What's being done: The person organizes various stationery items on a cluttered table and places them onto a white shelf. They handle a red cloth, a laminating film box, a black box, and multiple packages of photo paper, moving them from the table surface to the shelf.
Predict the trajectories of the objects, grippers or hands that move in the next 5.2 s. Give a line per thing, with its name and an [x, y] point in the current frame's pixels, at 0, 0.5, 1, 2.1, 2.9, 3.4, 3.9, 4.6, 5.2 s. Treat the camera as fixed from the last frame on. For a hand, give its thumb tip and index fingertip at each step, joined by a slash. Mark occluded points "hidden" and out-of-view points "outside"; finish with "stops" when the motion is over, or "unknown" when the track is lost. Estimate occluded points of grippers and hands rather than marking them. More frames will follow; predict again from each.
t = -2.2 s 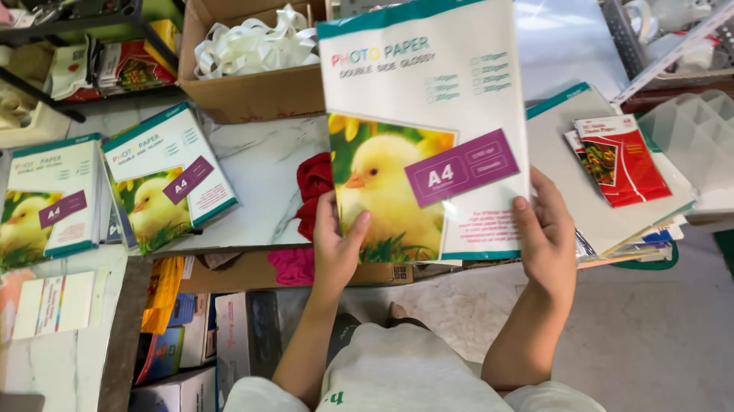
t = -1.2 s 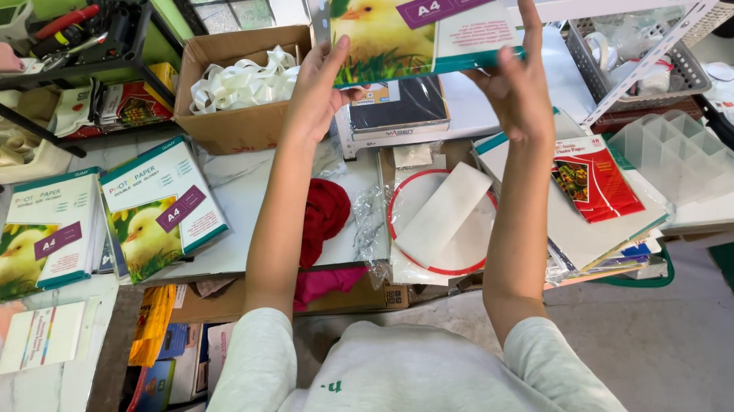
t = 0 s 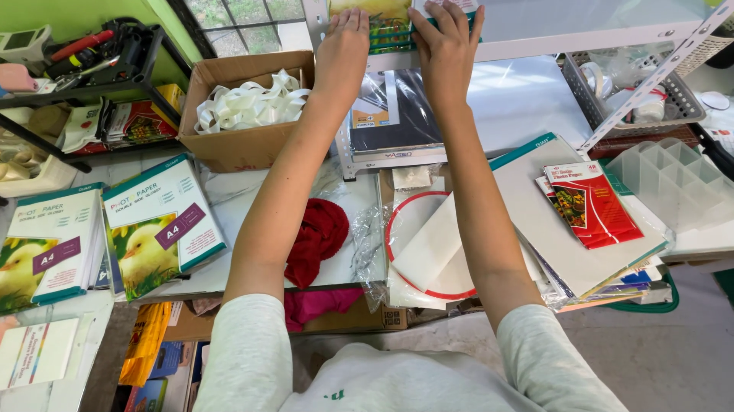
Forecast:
teal and white chick photo paper pack: [396, 14] [384, 44] [384, 44] hidden hidden hidden hidden hidden hidden
teal and white chick photo paper pack: [163, 223] [163, 223] [163, 223] [193, 256] [383, 228] [463, 144] [444, 73] [435, 33] [420, 10]
left hand: [355, 38]/[361, 8] [351, 70]/[365, 26] [235, 213]/[230, 200] [160, 294]/[178, 291] [332, 285]/[341, 262] [375, 161]/[388, 147] [362, 91]/[345, 68] [394, 87]/[393, 58] [364, 62]/[382, 29]
right hand: [416, 33]/[412, 10] [401, 58]/[402, 31] [247, 214]/[240, 202] [233, 256]/[252, 256] [491, 270]/[485, 265] [568, 167]/[548, 166] [546, 61]/[520, 77] [462, 76]/[458, 53] [445, 47]/[443, 19]

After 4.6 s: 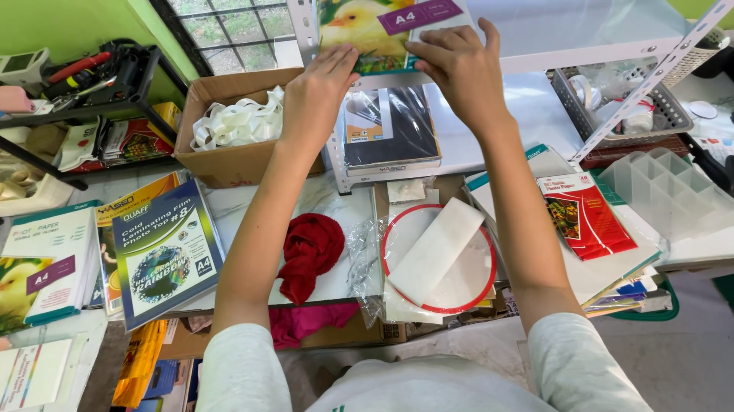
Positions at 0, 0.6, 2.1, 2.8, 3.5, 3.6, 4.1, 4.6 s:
teal and white chick photo paper pack: [390, 27] [380, 7] hidden hidden hidden hidden hidden [427, 62]
teal and white chick photo paper pack: [44, 265] [44, 265] [44, 265] [74, 253] [41, 269] [32, 268] [140, 245] [298, 208]
left hand: [357, 77]/[353, 50] [331, 56]/[345, 26] [125, 275]/[110, 260] [68, 299]/[32, 304] [18, 322]/[40, 322] [13, 328]/[35, 319] [125, 314]/[127, 298] [261, 286]/[261, 268]
right hand: [417, 66]/[411, 44] [402, 41]/[399, 16] [131, 275]/[118, 258] [119, 279]/[120, 275] [86, 261]/[91, 254] [92, 262]/[95, 249] [227, 260]/[219, 241] [389, 266]/[385, 239]

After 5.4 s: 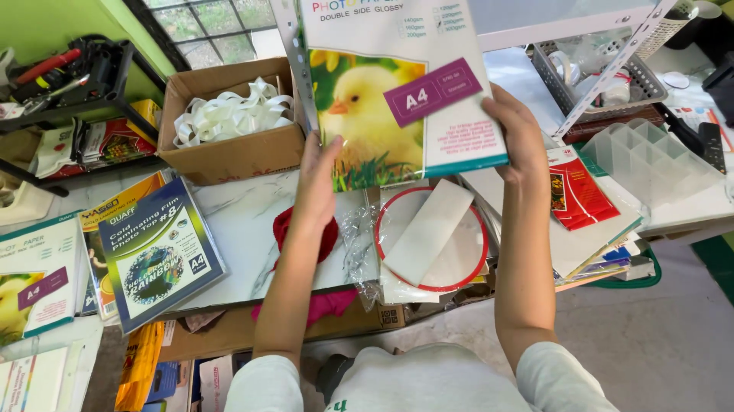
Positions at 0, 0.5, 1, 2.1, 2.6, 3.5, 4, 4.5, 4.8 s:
teal and white chick photo paper pack: [401, 78] [396, 28] outside outside outside hidden hidden hidden hidden
teal and white chick photo paper pack: [34, 277] [34, 277] [34, 277] [34, 277] [34, 277] [34, 277] [114, 260] [115, 256] [90, 251]
left hand: [333, 137]/[337, 123] [291, 85]/[314, 72] [354, 54]/[355, 19] [338, 1]/outside [341, 26]/outside [112, 275]/[106, 263] [85, 317]/[53, 319] [66, 315]/[63, 325] [41, 321]/[61, 316]
right hand: [489, 105]/[474, 84] [473, 66]/[486, 1] [442, 21]/outside outside [357, 23]/outside [125, 277]/[113, 261] [125, 279]/[137, 274] [110, 277]/[128, 263] [87, 256]/[93, 240]

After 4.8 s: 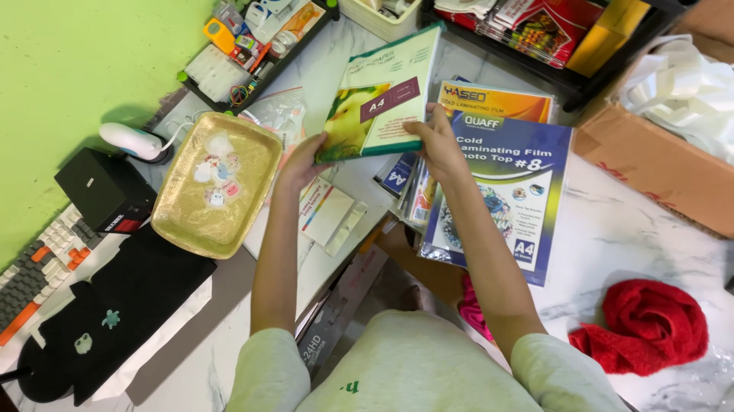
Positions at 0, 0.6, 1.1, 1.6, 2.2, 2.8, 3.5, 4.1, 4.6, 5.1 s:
teal and white chick photo paper pack: [381, 97] [488, 176] [719, 298] outside outside outside outside outside outside hidden
left hand: [322, 133]/[330, 137] [404, 226]/[404, 209] [553, 321]/[550, 292] [722, 379]/[729, 341] outside outside outside outside outside [568, 217]/[573, 197]
right hand: [406, 124]/[416, 109] [532, 264]/[539, 228] outside outside outside outside outside outside outside [581, 220]/[591, 199]

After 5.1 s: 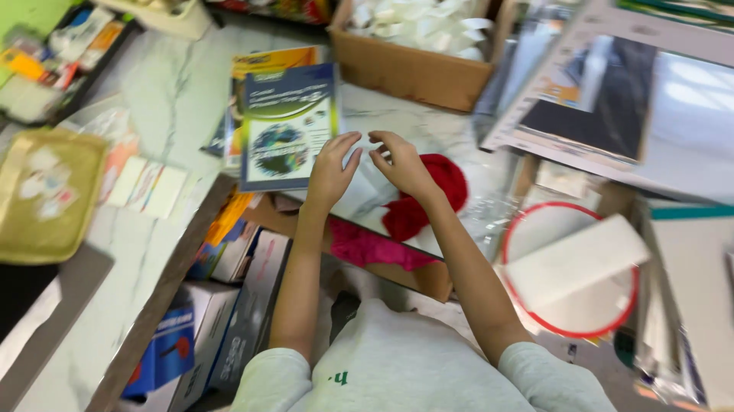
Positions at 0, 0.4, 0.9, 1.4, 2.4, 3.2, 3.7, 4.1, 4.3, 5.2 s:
stack of laminating film packs with blue cover: [289, 126] [309, 128] [298, 125] [206, 150] stops
orange autumn-print photo paper pack: hidden hidden hidden outside outside outside outside outside outside [687, 343]
left hand: [359, 151]/[358, 134] [274, 173]/[247, 157] [264, 182]/[240, 163] [208, 279]/[194, 267] outside outside outside outside outside [492, 220]/[494, 176]
right hand: [374, 152]/[376, 132] [344, 158]/[356, 143] [330, 155]/[349, 127] [214, 278]/[191, 262] outside outside outside outside/[308, 391] outside/[350, 395] outside

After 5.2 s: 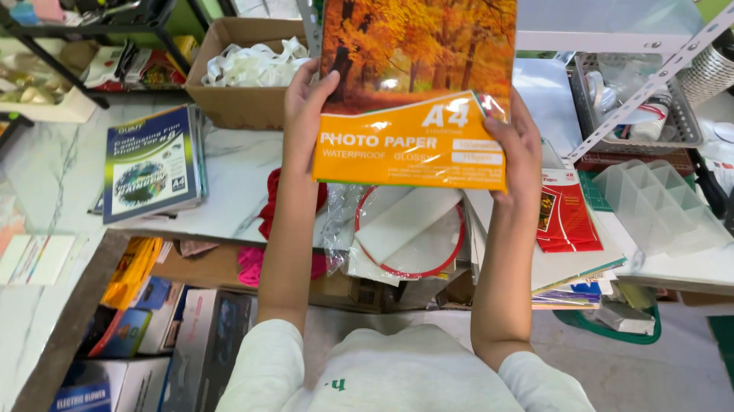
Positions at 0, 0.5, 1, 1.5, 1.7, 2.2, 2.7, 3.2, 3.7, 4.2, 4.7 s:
orange autumn-print photo paper pack: [415, 78] [405, 27] [395, 33] [409, 45] [411, 51] [499, 66] [587, 72] [542, 25] [545, 0] [525, 13] hidden
left hand: [333, 77]/[332, 59] [318, 40]/[304, 4] [371, 93]/[386, 52] [372, 88]/[393, 47] [378, 88]/[397, 49] [468, 73]/[495, 43] [558, 92]/[592, 66] [516, 44]/[542, 19] [522, 35]/[537, 5] [510, 22]/[522, 7] [428, 130]/[431, 116]
right hand: [490, 123]/[496, 81] [474, 58]/[470, 23] [473, 37]/[463, 9] [501, 53]/[459, 47] [476, 53]/[443, 54] [575, 68]/[552, 59] [650, 103]/[636, 88] [574, 49]/[569, 51] [541, 32]/[547, 15] [536, 24]/[545, 13] [435, 136]/[435, 122]

